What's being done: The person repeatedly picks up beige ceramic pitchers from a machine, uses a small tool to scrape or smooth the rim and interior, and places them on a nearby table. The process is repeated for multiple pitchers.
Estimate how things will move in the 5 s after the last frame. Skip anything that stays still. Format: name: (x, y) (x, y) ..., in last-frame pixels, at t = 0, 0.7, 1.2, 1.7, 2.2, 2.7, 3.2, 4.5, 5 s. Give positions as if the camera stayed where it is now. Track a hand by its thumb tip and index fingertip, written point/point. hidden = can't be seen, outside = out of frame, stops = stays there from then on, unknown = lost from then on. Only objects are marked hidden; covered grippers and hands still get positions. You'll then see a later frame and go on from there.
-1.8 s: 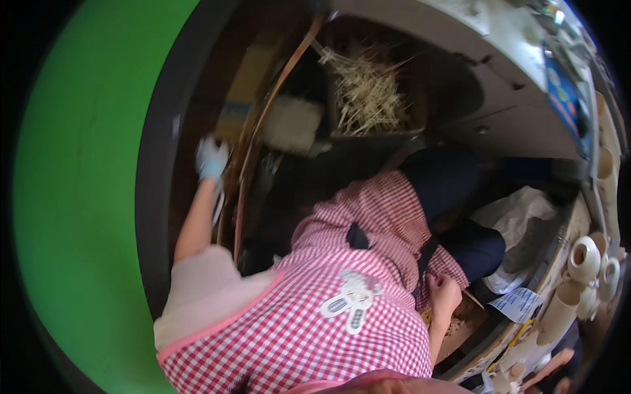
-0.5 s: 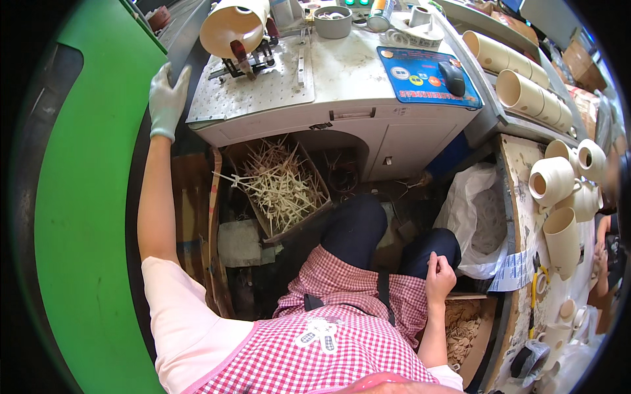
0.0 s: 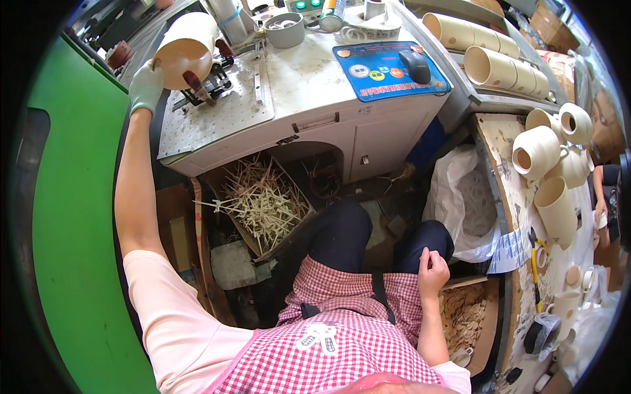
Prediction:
beige pitcher: (186, 51) (448, 33) (457, 44) hidden hidden hidden hidden hidden hidden
beige pitcher: hidden hidden hidden hidden hidden hidden hidden (375, 286) (344, 272)
yellow and black trimming knife: (537, 295) (537, 295) (537, 295) (537, 295) (537, 295) (537, 295) (537, 295) (537, 295) (549, 288)
beige plastic sprue: hidden hidden hidden hidden hidden hidden hidden (351, 302) (327, 291)
left hand: (157, 61)/(154, 61) (427, 11)/(416, 16) (461, 19)/(454, 21) (463, 40)/(455, 37) (478, 59)/(472, 53) (417, 121)/(417, 111) (207, 319)/(197, 310) (368, 311)/(354, 288) (345, 307)/(339, 277)
right hand: (426, 250)/(427, 260) (422, 254)/(424, 265) (437, 255)/(439, 268) (442, 252)/(444, 266) (441, 260)/(443, 273) (443, 269)/(438, 278) (445, 253)/(442, 260) (545, 277)/(547, 269) (551, 283)/(551, 271)

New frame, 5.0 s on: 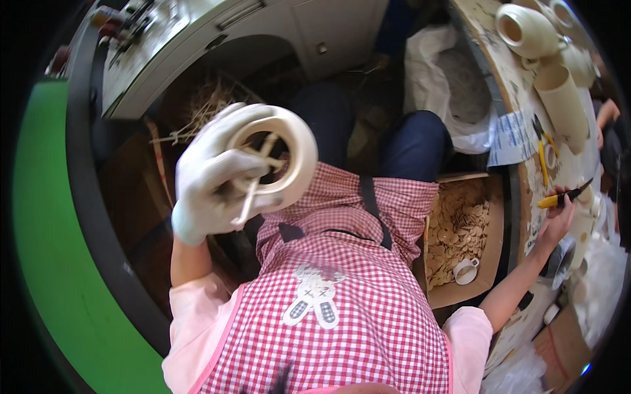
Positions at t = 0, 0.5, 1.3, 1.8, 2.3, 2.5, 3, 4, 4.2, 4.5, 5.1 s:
beige pitcher: (272, 156) (275, 179) (268, 184) (190, 106) (182, 107) (211, 126) (284, 117) (312, 153) (313, 156) (314, 153) (316, 148)
yellow and black trimming knife: (562, 198) (338, 170) (369, 232) (415, 150) (547, 169) (544, 181) stops
beige plastic sprue: (254, 185) (301, 227) (333, 238) hidden hidden hidden hidden hidden hidden hidden hidden
left hand: (286, 204)/(265, 163) (304, 220)/(292, 200) (320, 222)/(316, 209) (209, 116)/(171, 99) (141, 117)/(140, 130) (153, 129)/(156, 140) (275, 159)/(257, 112) (335, 196)/(305, 120) (332, 199)/(316, 131) (334, 200)/(314, 133) (341, 202)/(341, 133)
right hand: (564, 192)/(563, 178) (362, 186)/(362, 173) (334, 214)/(353, 239) (415, 121)/(402, 146) (546, 168)/(550, 172) (521, 146)/(521, 143) (466, 106)/(468, 108) (362, 196)/(336, 172) (331, 204)/(320, 179) (331, 195)/(311, 168) (339, 222)/(340, 192)

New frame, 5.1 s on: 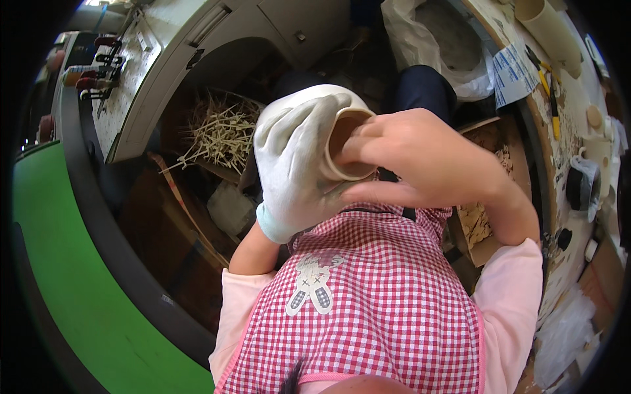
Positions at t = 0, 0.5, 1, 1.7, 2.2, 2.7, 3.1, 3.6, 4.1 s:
beige pitcher: (317, 126) (362, 111) (354, 110) (367, 108) (356, 112) (352, 113) (352, 108) stops
round tan disc: hidden hidden hidden (385, 142) (366, 140) (360, 144) (349, 134) (347, 122) (336, 123)
left hand: (359, 175)/(336, 102) (263, 126)/(291, 121) (314, 141)/(324, 127) (350, 148)/(355, 129) (352, 146)/(354, 126) (350, 148)/(346, 129) (342, 154)/(339, 131) (351, 130)/(342, 109) (326, 133)/(330, 119)
right hand: (361, 194)/(354, 163) (427, 60)/(418, 57) (470, 155)/(472, 154) (396, 142)/(393, 133) (373, 142)/(377, 138) (365, 138)/(396, 132) (353, 136)/(389, 126) (353, 127)/(388, 118) (547, 100)/(553, 92)

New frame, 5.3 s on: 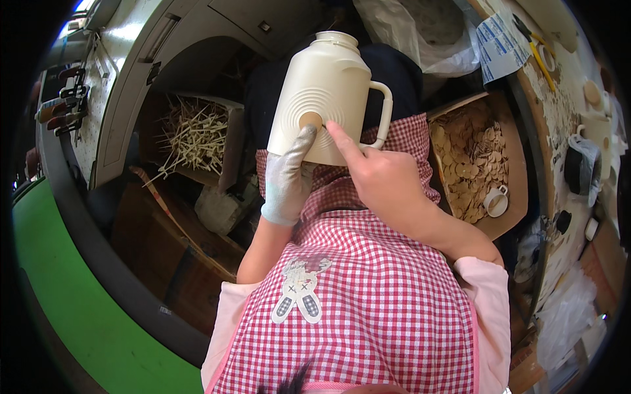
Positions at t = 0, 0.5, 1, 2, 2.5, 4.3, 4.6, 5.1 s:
beige pitcher: (322, 100) (330, 134) (334, 107) (317, 116) (315, 112) (36, 135) (54, 117) (56, 130)
yellow and black trimming knife: (326, 128) (419, 100) (432, 82) hidden hidden hidden hidden hidden
round tan disc: (311, 122) (313, 159) (301, 138) (326, 116) (332, 110) hidden hidden hidden
left hand: (315, 145)/(308, 116) (316, 165)/(312, 139) (293, 128)/(293, 114) (311, 131)/(326, 121) (329, 124)/(334, 121) unknown
right hand: (350, 153)/(331, 123) (412, 52)/(386, 59) (404, 73)/(410, 48) (357, 138)/(333, 118) (355, 141)/(340, 116) (451, 47)/(444, 37) (393, 58)/(386, 51) (377, 72)/(372, 66)

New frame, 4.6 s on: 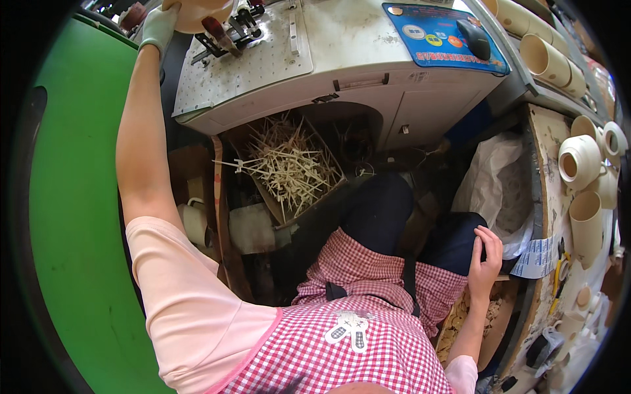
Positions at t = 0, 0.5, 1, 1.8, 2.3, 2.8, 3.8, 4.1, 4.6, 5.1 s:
beige pitcher: (202, 13) (201, 30) (203, 19) (207, 2) stops
beige pitcher: (195, 224) (195, 224) (193, 216) (270, 195) (441, 304) (433, 250) (349, 247) (343, 250) (307, 218) (288, 193)
yellow and black trimming knife: hidden hidden hidden (559, 297) (559, 297) (559, 283) (461, 307) (402, 311) (495, 316) (550, 309)
beige plastic sprue: hidden hidden hidden hidden (458, 233) (373, 244) (381, 293) (371, 310) hidden hidden
left hand: (175, 4)/(173, 8) (178, 26)/(181, 20) (205, 219)/(186, 217) (271, 243)/(284, 228) (429, 278)/(441, 221) (397, 246)/(398, 221) (377, 284)/(377, 276) (366, 290)/(366, 287) (282, 210)/(251, 186) (239, 191)/(234, 199)
right hand: (480, 238)/(479, 231) (464, 238)/(463, 232) (437, 264)/(436, 257) (413, 232)/(393, 212) (452, 300)/(459, 249) (556, 289)/(565, 281) (390, 255)/(398, 263) (380, 286)/(383, 309) (519, 268)/(515, 256) (524, 247)/(524, 242)

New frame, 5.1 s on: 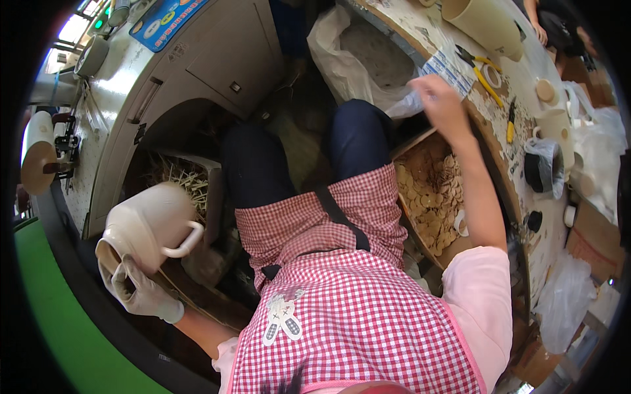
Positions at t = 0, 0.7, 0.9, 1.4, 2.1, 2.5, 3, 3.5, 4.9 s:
beige pitcher: (38, 155) (38, 155) (38, 155) (38, 155) (38, 155) (38, 155) (37, 159) outside hidden
beige pitcher: (148, 229) (191, 204) (197, 208) (212, 228) (201, 221) (257, 169) (282, 170) (307, 167) (294, 145)
translucent white ring: hidden (382, 81) (372, 87) (225, 234) hidden hidden hidden hidden hidden
left hand: (126, 254)/(130, 262) (192, 217)/(174, 225) (223, 222)/(161, 197) (265, 238)/(185, 212) (268, 226)/(209, 189) (193, 200)/(228, 179) (266, 207)/(279, 172) (268, 217)/(285, 180) (264, 198)/(268, 174)
right hand: (427, 87)/(425, 83) (395, 80)/(389, 74) (378, 98)/(378, 92) (257, 248)/(229, 243) (256, 230)/(256, 217) (302, 101)/(309, 112) (35, 148)/(50, 117) unknown

